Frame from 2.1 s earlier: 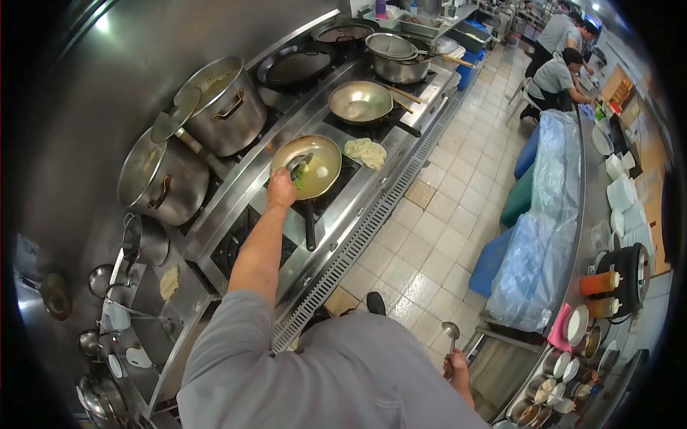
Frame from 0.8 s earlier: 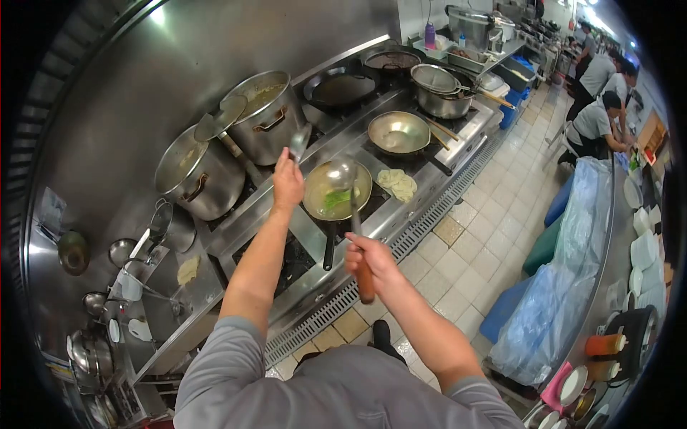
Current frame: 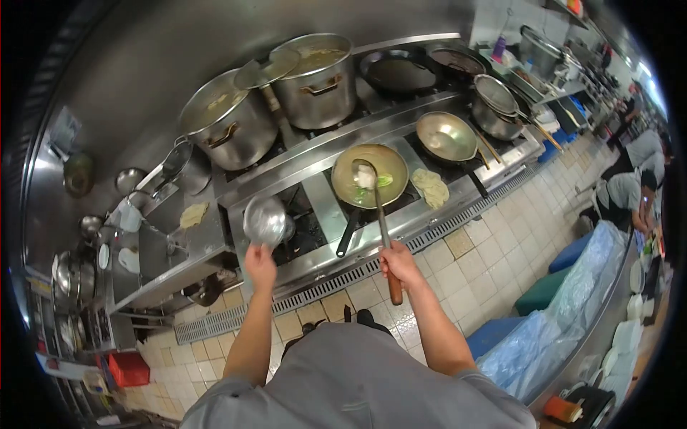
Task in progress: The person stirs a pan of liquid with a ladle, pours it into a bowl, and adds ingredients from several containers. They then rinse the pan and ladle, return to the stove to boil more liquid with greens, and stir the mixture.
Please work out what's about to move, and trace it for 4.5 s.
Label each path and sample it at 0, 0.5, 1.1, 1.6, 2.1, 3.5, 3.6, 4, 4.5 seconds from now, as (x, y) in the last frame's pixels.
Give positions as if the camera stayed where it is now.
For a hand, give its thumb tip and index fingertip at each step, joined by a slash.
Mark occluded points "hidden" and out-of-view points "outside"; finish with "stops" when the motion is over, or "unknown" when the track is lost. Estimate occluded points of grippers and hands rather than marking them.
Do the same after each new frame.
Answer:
steel ladle with wooden handle: (382, 223) (399, 232) (261, 388) (238, 344) (220, 329) (148, 249) (151, 246) (143, 219) (152, 238)
small steel bowl: (265, 220) outside outside outside hidden hidden hidden hidden hidden
left hand: (265, 245)/(265, 245) outside outside outside (178, 391)/(180, 389) (156, 228)/(159, 228) (157, 236)/(160, 237) (144, 221)/(146, 219) (139, 219)/(144, 218)
right hand: (381, 251)/(380, 251) (388, 257)/(393, 243) (234, 381)/(239, 382) (251, 345)/(254, 347) (221, 323)/(227, 326) (131, 253)/(133, 256) (139, 252)/(140, 255) (139, 212)/(137, 215) (152, 242)/(153, 242)

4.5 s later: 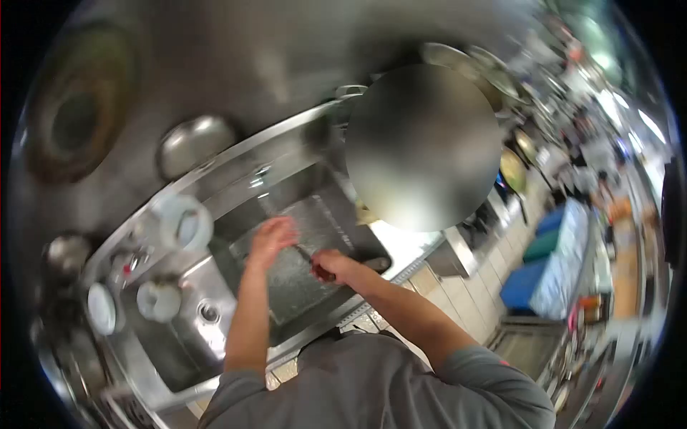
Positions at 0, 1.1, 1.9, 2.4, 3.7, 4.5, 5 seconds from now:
steel ladle with wooden handle: (305, 255) (428, 417) (517, 365) (538, 305) (592, 308) (597, 310) (598, 310)
small metal spoon: hidden hidden hidden hidden (572, 368) (570, 357) (582, 342)
left hand: (284, 223)/(289, 219) (289, 281)/(283, 265) (509, 376)/(516, 372) (544, 298)/(541, 300) (599, 300)/(594, 302) (605, 298)/(601, 301) unknown
right hand: (309, 261)/(308, 262) (411, 426)/(409, 427) (509, 386)/(507, 376) (486, 398)/(483, 401) (574, 366)/(572, 364) (571, 364)/(570, 362) (584, 352)/(582, 350)

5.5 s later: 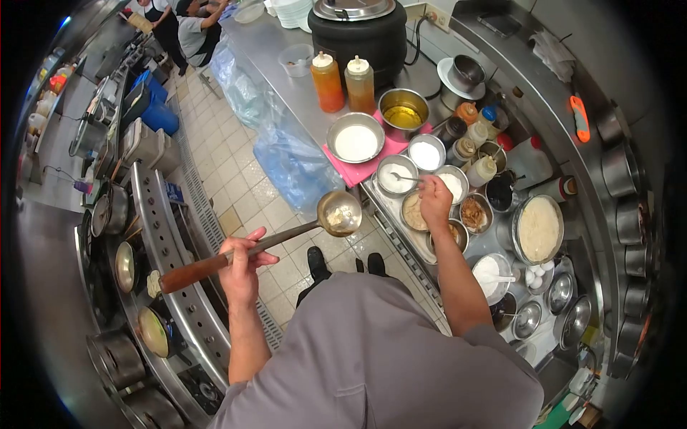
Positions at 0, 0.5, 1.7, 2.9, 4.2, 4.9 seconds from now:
steel ladle with wooden handle: (268, 242) (270, 229) (273, 227) (279, 229) (267, 226) (255, 236)
small metal spoon: (408, 178) (412, 181) (432, 165) (443, 172) (433, 166) (382, 178)
left hand: (236, 242)/(251, 245) (230, 230)/(249, 231) (229, 232)/(245, 229) (228, 231)/(247, 231) (223, 227)/(242, 229) (221, 232)/(239, 235)
right hand: (426, 179)/(421, 178) (449, 182)/(441, 183) (455, 168)/(449, 168) (473, 182)/(466, 181) (454, 170)/(450, 169) (422, 179)/(415, 179)

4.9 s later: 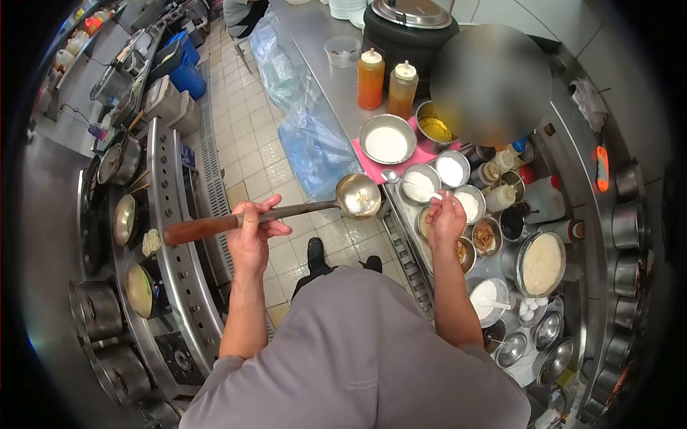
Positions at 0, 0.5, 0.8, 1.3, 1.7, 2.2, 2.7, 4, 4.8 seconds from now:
steel ladle with wooden handle: (281, 213) (213, 245) (137, 312) (165, 268) hidden hidden hidden (155, 278) (155, 278)
small metal spoon: (408, 183) (454, 177) (454, 177) (454, 177) (454, 177) (454, 177) (454, 177) (454, 177) hidden
foil-wrapped bouillon cube: hidden hidden hidden hidden hidden hidden hidden (347, 209) (201, 329)
left hand: (247, 203)/(264, 210) (170, 256)/(186, 253) (123, 314)/(125, 312) (164, 273)/(161, 272) unknown
right hand: (448, 193)/(441, 191) (486, 188)/(485, 184) (481, 166)/(484, 167) (448, 107)/(453, 114) unknown

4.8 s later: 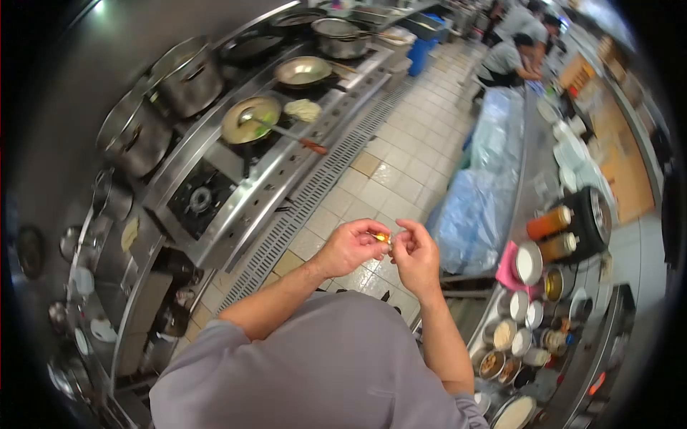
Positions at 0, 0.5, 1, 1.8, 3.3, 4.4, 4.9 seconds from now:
steel ladle with wooden handle: (281, 131) (281, 131) (281, 131) (281, 131) (281, 131) (290, 118) (283, 121)
foil-wrapped bouillon cube: (382, 238) (264, 210) (232, 166) (244, 165) (233, 189) hidden hidden
left hand: (382, 241)/(387, 234) (259, 203)/(262, 204) (224, 172)/(226, 171) (238, 173)/(238, 171) (232, 193)/(231, 190) (261, 327)/(261, 331) (260, 320)/(260, 323)
right hand: (395, 239)/(397, 227) (272, 211)/(263, 205) (239, 174)/(233, 163) (255, 120)/(257, 116) (239, 179)/(236, 180) (290, 121)/(291, 122) (285, 123)/(289, 125)

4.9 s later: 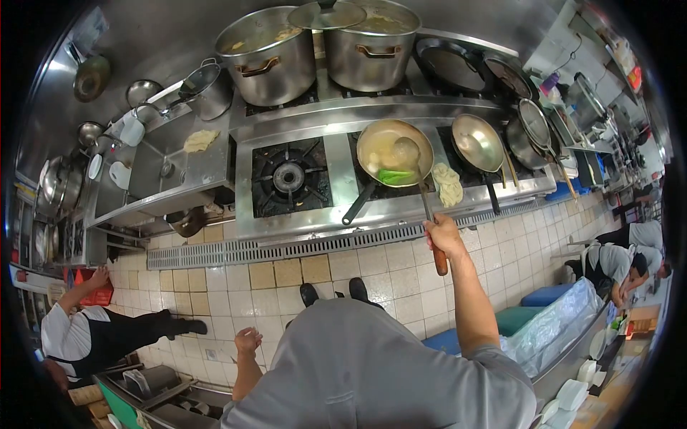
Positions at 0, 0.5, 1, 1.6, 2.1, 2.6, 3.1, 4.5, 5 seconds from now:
steel ladle with wooden handle: (425, 202) (420, 195) (426, 188) (422, 197) (424, 197) (418, 203) (407, 196) (420, 199) (419, 198)
right hand: (427, 222)/(427, 227) (419, 218)/(421, 216) (434, 209)/(432, 208) (430, 215)/(429, 219) (432, 214)/(428, 217) (422, 218)/(420, 223) (406, 214)/(405, 219) (427, 214)/(423, 217) (426, 212)/(419, 214)

